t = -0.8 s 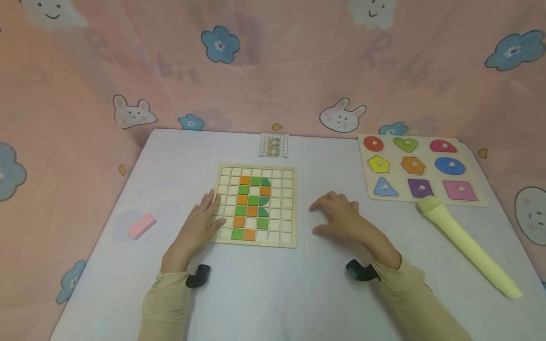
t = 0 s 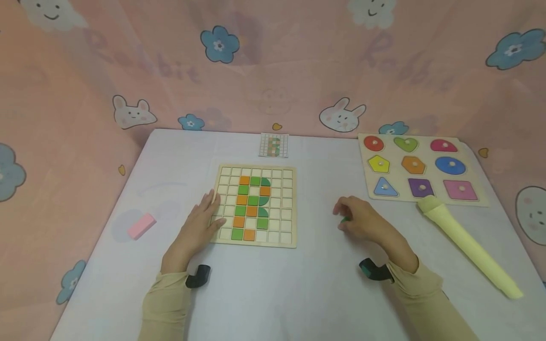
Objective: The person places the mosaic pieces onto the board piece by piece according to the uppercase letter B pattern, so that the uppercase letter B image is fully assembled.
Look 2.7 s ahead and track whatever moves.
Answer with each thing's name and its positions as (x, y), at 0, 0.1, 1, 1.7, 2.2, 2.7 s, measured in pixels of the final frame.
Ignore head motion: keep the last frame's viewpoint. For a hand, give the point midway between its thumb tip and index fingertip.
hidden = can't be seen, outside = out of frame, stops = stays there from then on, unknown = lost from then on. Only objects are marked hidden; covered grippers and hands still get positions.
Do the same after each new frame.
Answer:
dark green quarter-circle mosaic piece: (346, 219) (346, 219) (307, 211) (269, 232) (259, 236) (258, 236)
right hand: (343, 221) (342, 222) (311, 212) (280, 230) (267, 234) (267, 234)

